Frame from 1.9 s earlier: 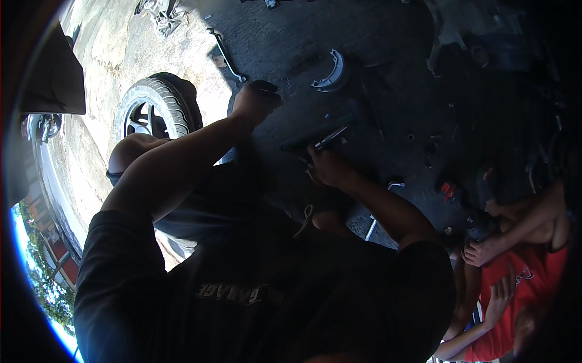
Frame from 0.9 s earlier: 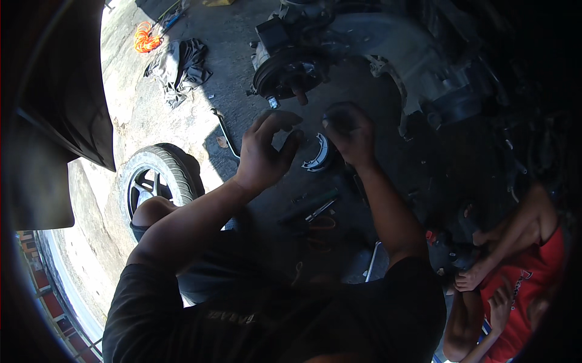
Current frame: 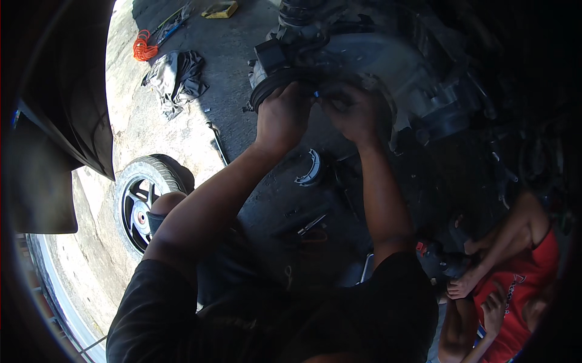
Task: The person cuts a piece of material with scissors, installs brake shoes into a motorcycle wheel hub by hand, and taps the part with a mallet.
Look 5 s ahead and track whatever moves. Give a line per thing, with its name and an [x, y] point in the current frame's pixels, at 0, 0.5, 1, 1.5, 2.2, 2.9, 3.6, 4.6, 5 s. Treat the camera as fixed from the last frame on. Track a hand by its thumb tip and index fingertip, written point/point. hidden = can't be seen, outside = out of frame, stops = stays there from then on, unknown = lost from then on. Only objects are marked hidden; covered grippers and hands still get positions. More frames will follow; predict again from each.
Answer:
small dark bottle with blue tip: [333, 96] [336, 95] [338, 90] [339, 91] [341, 95] [328, 105] [335, 95] [327, 107] [326, 104]
left hand: [311, 101]/[308, 94] [316, 101]/[312, 97] [314, 104]/[314, 95] [313, 104]/[315, 97] [310, 105]/[315, 100] [300, 110]/[311, 102] [302, 113]/[313, 98] [302, 116]/[312, 102] [303, 118]/[311, 100]
right hand: [323, 97]/[323, 88] [326, 101]/[323, 93] [328, 97]/[325, 94] [327, 99]/[325, 92] [330, 101]/[329, 95] [316, 107]/[321, 96] [324, 99]/[325, 92] [314, 105]/[322, 95] [322, 99]/[321, 90]

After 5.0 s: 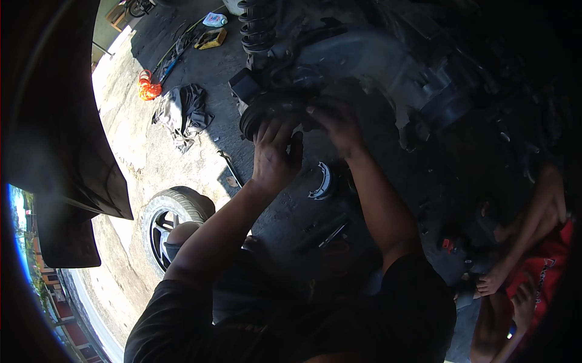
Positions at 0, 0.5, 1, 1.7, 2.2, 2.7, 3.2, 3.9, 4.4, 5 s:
black-handled screwdriver: hidden hidden hidden hidden hidden hidden [372, 149] [353, 97] [341, 96] [343, 99]
left hand: [296, 137]/[299, 118] [298, 139]/[301, 120] [295, 141]/[299, 118] [298, 140]/[301, 111] [295, 135]/[300, 116] [311, 139]/[305, 122] [303, 114]/[308, 111] [306, 117]/[305, 110] [308, 117]/[307, 109] [306, 116]/[301, 109]
right hand: [310, 114]/[308, 105] [304, 107]/[297, 100] [306, 103]/[300, 97] [307, 102]/[299, 98] [305, 104]/[300, 92] [345, 189]/[348, 165] [370, 161]/[380, 144] [367, 108]/[367, 95] [363, 101]/[362, 87] [360, 105]/[355, 89]

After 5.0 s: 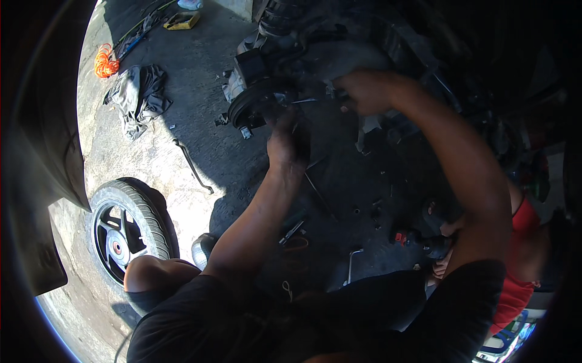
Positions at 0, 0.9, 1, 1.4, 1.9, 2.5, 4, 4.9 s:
black-handled screwdriver: [329, 98] [342, 97] [343, 92] [347, 170] [358, 139] [333, 94] [324, 92] [323, 91]
left hand: [290, 108]/[285, 101] [289, 108]/[283, 101] [287, 108]/[286, 100] [290, 107]/[297, 101] [294, 117]/[295, 106] [310, 114]/[295, 106] [278, 109]/[296, 110] [289, 106]/[295, 111]
right hand: [346, 106]/[341, 91] [343, 109]/[353, 106] [348, 113]/[358, 113] [346, 179]/[359, 181] [353, 150]/[359, 147] [344, 103]/[343, 87] [343, 103]/[341, 92] [343, 102]/[339, 91]

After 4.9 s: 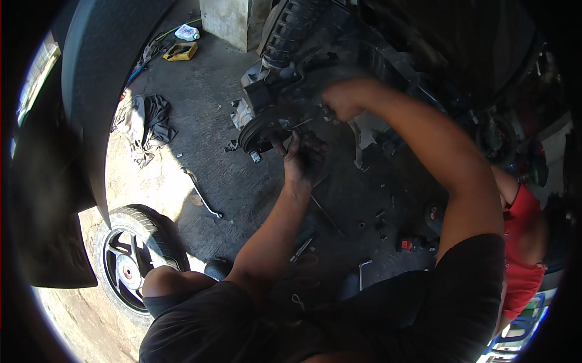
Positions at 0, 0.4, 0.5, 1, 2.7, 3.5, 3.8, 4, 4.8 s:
curved metal brake shoe pair: hidden hidden hidden hidden hidden [279, 188] [278, 193] [278, 194] [288, 205]
black-handled screwdriver: [321, 114] [323, 116] [321, 117] [322, 117] [347, 228] hidden hidden hidden hidden
left hand: [292, 131]/[297, 135] [292, 132]/[300, 138] [291, 132]/[300, 139] [291, 134]/[299, 138] [292, 129]/[300, 121] [285, 201]/[283, 194] [281, 200]/[283, 198] [277, 199]/[276, 193] [287, 196]/[277, 182]
right hand: [340, 123]/[335, 114] [343, 112]/[335, 110] [341, 111]/[331, 109] [346, 126]/[327, 113] [354, 233]/[355, 224] [284, 191]/[296, 182] [281, 192]/[297, 180] [286, 196]/[300, 181] [299, 193]/[296, 175]

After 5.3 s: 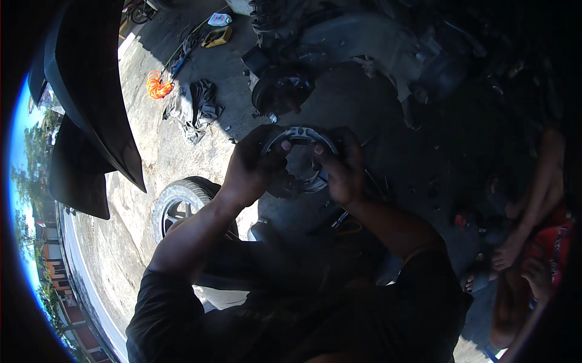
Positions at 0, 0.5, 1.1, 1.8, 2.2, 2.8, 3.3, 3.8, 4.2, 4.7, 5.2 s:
curved metal brake shoe pair: [301, 160] [301, 135] [292, 147] [279, 144] [292, 113] stops
left hand: [290, 144]/[285, 137] [285, 125]/[277, 109] [285, 139]/[276, 121] [266, 134]/[265, 119] [285, 105]/[288, 82] [288, 92]/[287, 76] [285, 97]/[284, 79] [282, 96]/[281, 80] [279, 90]/[280, 76] [288, 97]/[293, 91] [267, 126]/[299, 82]
right hand: [317, 146]/[320, 137] [314, 132]/[316, 116] [306, 147]/[306, 133] [293, 144]/[295, 134] [301, 120]/[309, 110] [297, 114]/[307, 105] [294, 117]/[303, 104] [292, 117]/[301, 103] [297, 112]/[298, 106] [297, 114]/[302, 101] [296, 115]/[307, 99]

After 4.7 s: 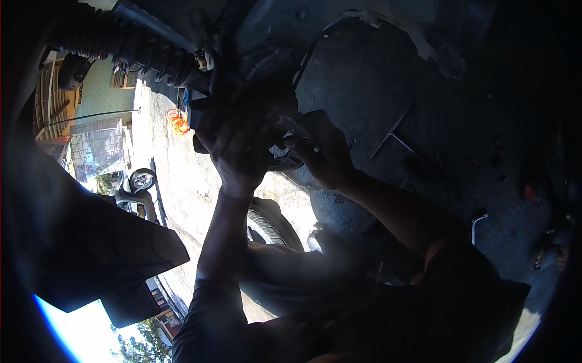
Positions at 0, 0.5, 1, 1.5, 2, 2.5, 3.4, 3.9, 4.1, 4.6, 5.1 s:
left hand: [266, 129]/[267, 120] [263, 168]/[264, 111] [264, 166]/[254, 117] [265, 165]/[258, 117] [277, 145]/[262, 108] [271, 154]/[255, 115] [267, 168]/[262, 134] [268, 155]/[268, 140] [267, 156]/[265, 134] [270, 151]/[267, 127] [278, 144]/[272, 116]
right hand: [288, 143]/[289, 120] [288, 143]/[292, 117] [281, 164]/[280, 121] [289, 163]/[276, 122] [286, 154]/[276, 114] [268, 158]/[267, 128] [288, 141]/[289, 127] [291, 138]/[295, 123] [290, 140]/[297, 126] [288, 139]/[287, 124] [286, 136]/[283, 124]

